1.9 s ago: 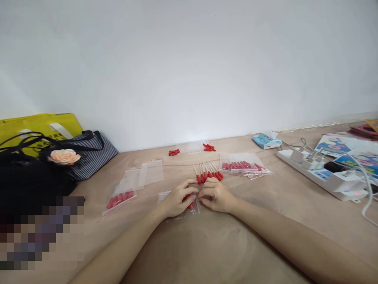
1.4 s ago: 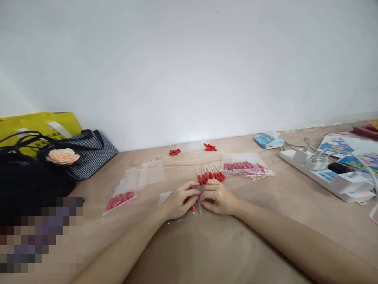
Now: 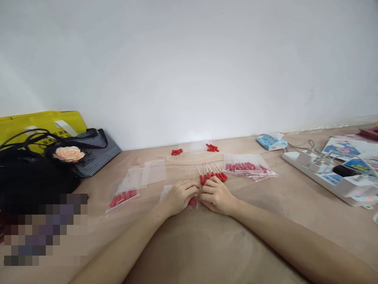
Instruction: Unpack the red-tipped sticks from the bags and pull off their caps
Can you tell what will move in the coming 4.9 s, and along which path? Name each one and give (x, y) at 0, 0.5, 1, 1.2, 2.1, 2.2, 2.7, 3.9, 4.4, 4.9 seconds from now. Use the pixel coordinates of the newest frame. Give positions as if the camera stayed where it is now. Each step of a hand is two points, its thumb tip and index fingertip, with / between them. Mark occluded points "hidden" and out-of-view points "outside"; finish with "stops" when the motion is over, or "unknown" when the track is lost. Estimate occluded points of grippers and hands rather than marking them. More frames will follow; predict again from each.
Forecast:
bunch of red-tipped sticks: hidden hidden (189, 202) (190, 201) (186, 200) (187, 200) (187, 201) (214, 166) (190, 181) (195, 176)
left hand: (196, 193)/(199, 197) (197, 197)/(195, 201) (189, 191)/(195, 192) (183, 202)/(187, 188) (179, 202)/(183, 192) (179, 203)/(183, 192) (178, 203)/(184, 195) (178, 199)/(180, 192) (197, 178)/(197, 181) (198, 171)/(195, 171)
right hand: (199, 198)/(201, 202) (201, 196)/(203, 203) (200, 198)/(203, 201) (205, 200)/(202, 203) (191, 210)/(192, 201) (190, 211)/(192, 201) (191, 212)/(191, 205) (217, 165)/(218, 162) (193, 193)/(187, 187) (203, 215)/(202, 216)

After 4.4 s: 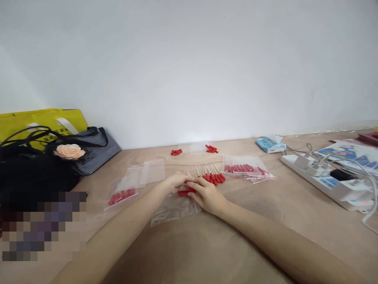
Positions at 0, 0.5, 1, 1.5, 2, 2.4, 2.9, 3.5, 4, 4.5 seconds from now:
clear zip bag: (176, 208) (176, 208) (176, 208) (176, 208) (183, 207) (183, 213) (184, 213) (182, 212) (186, 211) (136, 179)
pair of red-tipped sticks: (181, 193) (181, 193) (181, 193) (181, 193) (184, 195) (187, 203) (201, 202) (207, 187) (215, 159) (201, 177)
left hand: (196, 178)/(196, 181) (197, 172)/(194, 171) (192, 176)/(189, 172) (188, 176)/(186, 174) (180, 202)/(183, 192) (182, 207)/(188, 197) (182, 209)/(187, 198) (181, 215)/(190, 200) (187, 219)/(197, 202) (172, 204)/(171, 192)
right hand: (191, 194)/(185, 187) (201, 216)/(200, 217) (201, 215)/(200, 215) (201, 211)/(200, 212) (200, 203)/(195, 200) (191, 210)/(190, 200) (204, 210)/(201, 203) (213, 188)/(209, 185) (216, 161)/(215, 158) (203, 179)/(196, 176)

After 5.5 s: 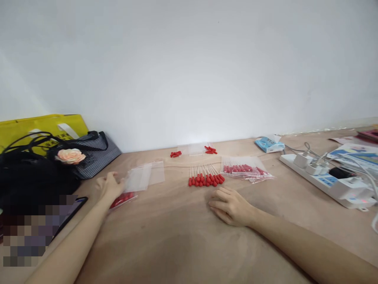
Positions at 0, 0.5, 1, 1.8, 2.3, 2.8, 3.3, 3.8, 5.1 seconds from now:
clear zip bag: (123, 197) (121, 199) (141, 203) (182, 212) (187, 206) stops
bunch of red-tipped sticks: (119, 201) (117, 202) (140, 208) (187, 218) (194, 211) stops
left hand: (125, 179)/(120, 177) (120, 189)/(110, 190) unknown
right hand: (213, 208)/(210, 207) (214, 208)/(210, 207) (213, 208)/(210, 207) (211, 211)/(203, 208) (209, 210)/(202, 208) (209, 210)/(203, 210) (207, 210)/(202, 211) (209, 205)/(203, 208) (207, 205)/(204, 208)

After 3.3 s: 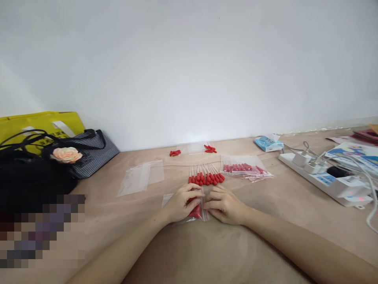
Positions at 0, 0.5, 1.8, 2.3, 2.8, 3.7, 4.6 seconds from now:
left hand: (198, 200)/(206, 199) (200, 197)/(204, 200) (201, 197)/(206, 200) (201, 196)/(205, 200) (201, 195)/(204, 199) (202, 199)/(203, 203) (201, 200)/(197, 205)
right hand: (207, 209)/(202, 210) (210, 204)/(204, 207) (207, 205)/(205, 207) (206, 204)/(201, 205) (207, 203)/(211, 207) stops

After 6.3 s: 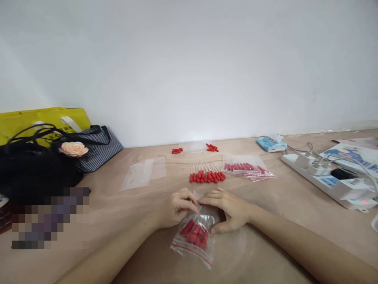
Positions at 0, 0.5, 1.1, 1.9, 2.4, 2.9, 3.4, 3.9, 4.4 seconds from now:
clear zip bag: (196, 235) (199, 206) (201, 201) stops
bunch of red-tipped sticks: (192, 232) (194, 203) (194, 201) (190, 201) (176, 198) (171, 200) (147, 194) (183, 176) (185, 177)
left hand: (192, 208)/(199, 217) (180, 202)/(182, 204) (194, 208)/(196, 200) (191, 205)/(190, 204) (175, 201)/(176, 198) (175, 210)/(174, 207) (156, 198)/(149, 200) (190, 169)/(188, 169) (186, 173)/(181, 177)
right hand: (215, 235)/(196, 204) (210, 215)/(207, 200) (210, 211)/(208, 199) (209, 209)/(207, 199) stops

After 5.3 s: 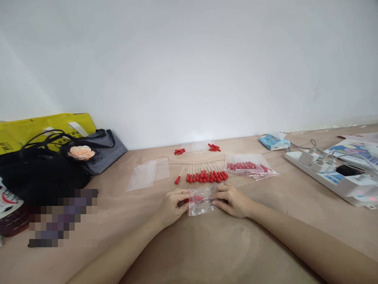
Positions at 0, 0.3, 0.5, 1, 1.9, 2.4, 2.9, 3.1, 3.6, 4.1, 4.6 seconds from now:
clear zip bag: (204, 201) (205, 199) (202, 202) (202, 203) (202, 201) (202, 201) (202, 202) (202, 201) (202, 201) (200, 209) (162, 175)
pair of red-tipped sticks: (194, 199) (192, 201) (183, 205) (172, 217) (180, 178) (179, 178) (177, 179) (180, 182) (181, 181) stops
left hand: (193, 202)/(198, 198) (194, 204)/(199, 202) (185, 209)/(186, 209) (168, 223)/(165, 225) (183, 177)/(179, 177) (181, 173)/(178, 177) (173, 180)/(171, 187) (177, 179)/(173, 186) (182, 175)/(182, 176) (187, 187)/(185, 188) (156, 180)/(155, 179)
right hand: (214, 203)/(209, 202) (213, 205)/(208, 202) (213, 205)/(208, 201) (213, 205)/(208, 199) (213, 205)/(207, 199) (212, 205)/(207, 199) (212, 206)/(207, 199) (212, 205)/(207, 199) (213, 205)/(208, 200) (213, 216)/(205, 206) (215, 204)/(210, 197)

